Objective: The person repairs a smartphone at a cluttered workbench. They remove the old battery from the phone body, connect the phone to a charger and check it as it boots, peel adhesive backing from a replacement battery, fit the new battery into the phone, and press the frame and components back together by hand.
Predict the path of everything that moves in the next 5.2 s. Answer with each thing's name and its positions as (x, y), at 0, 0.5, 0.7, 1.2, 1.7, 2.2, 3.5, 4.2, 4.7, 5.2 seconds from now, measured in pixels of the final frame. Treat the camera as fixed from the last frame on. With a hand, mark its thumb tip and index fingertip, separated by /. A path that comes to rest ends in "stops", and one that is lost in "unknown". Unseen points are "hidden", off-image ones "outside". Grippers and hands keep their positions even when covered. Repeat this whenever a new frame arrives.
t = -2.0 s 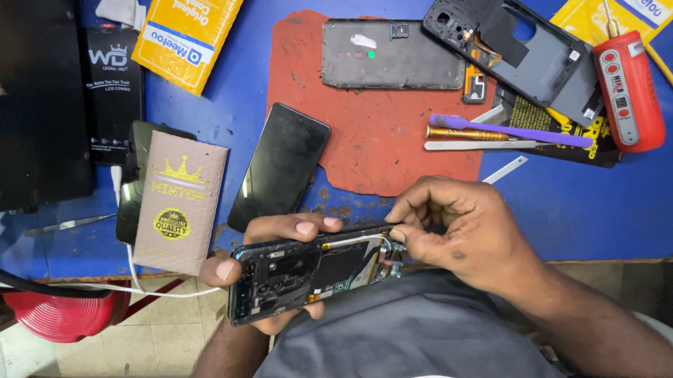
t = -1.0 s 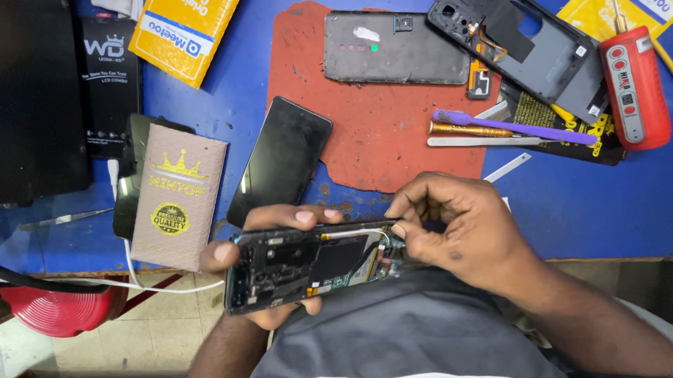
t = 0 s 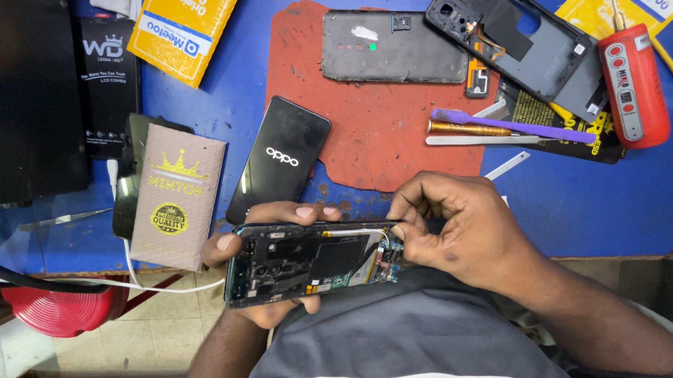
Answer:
opened smartphone with exposed internals: (312, 261) (317, 268) (314, 278) (298, 270) (300, 271) (302, 273) (313, 278) (315, 276) (312, 271) (310, 269)
left hand: (265, 272)/(297, 216) (318, 314)/(253, 245) (320, 319)/(253, 253) (244, 276)/(286, 223) (210, 247)/(285, 233) (230, 265)/(286, 233) (279, 286)/(286, 239) (328, 317)/(255, 258) (318, 313)/(253, 245) (316, 310)/(246, 246)
right hand: (401, 236)/(398, 222) (406, 245)/(400, 229) (402, 253)/(397, 238) (394, 252)/(385, 234) (397, 248)/(386, 232) (395, 248)/(387, 229) (399, 248)/(397, 232) (405, 251)/(397, 234) stops

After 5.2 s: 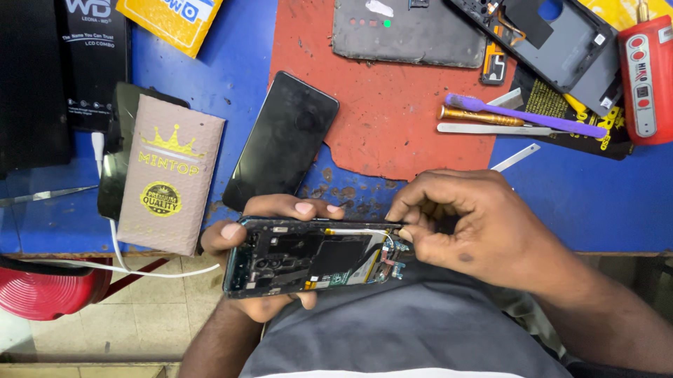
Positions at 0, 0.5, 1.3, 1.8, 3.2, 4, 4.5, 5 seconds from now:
opened smartphone with exposed internals: (312, 256) (311, 254) (309, 256) (308, 252) (311, 258) (312, 263) (299, 240) (302, 237)
left hand: (319, 298)/(248, 230) (317, 295)/(242, 225) (318, 296)/(240, 229) (311, 300)/(241, 229) (320, 302)/(252, 229) (319, 303)/(253, 237) (291, 305)/(220, 195) (293, 304)/(213, 178)
right hand: (413, 239)/(400, 222) (413, 234)/(399, 220) (402, 232)/(395, 220) (402, 229)/(394, 216) (402, 240)/(398, 227) (404, 241)/(398, 226) (406, 235)/(397, 215) (411, 217)/(400, 206)

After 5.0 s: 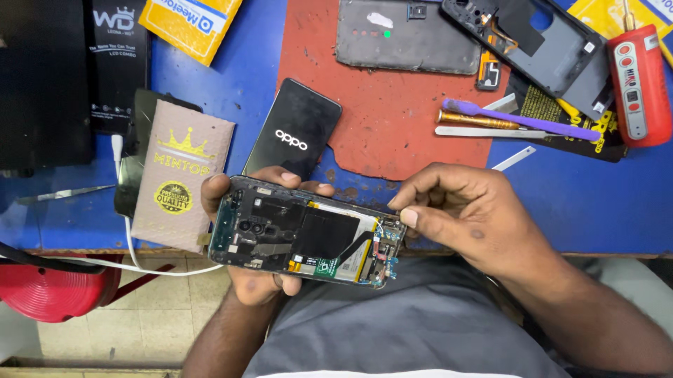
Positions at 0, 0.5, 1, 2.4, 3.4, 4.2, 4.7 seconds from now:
opened smartphone with exposed internals: (306, 232) (308, 225) (312, 215) (306, 197) (303, 213) (309, 243) (309, 244)
left hand: (296, 295)/(223, 175) (285, 283)/(234, 156) (279, 245)/(259, 127) (289, 256)/(213, 127) (292, 277)/(203, 167) (315, 294)/(218, 236) (314, 295)/(226, 235)
right hand: (411, 216)/(401, 205) (407, 215)/(396, 209) (411, 215)/(395, 208) (378, 269)/(412, 147) (384, 264)/(401, 181) (379, 253)/(400, 192) (373, 247)/(393, 191)

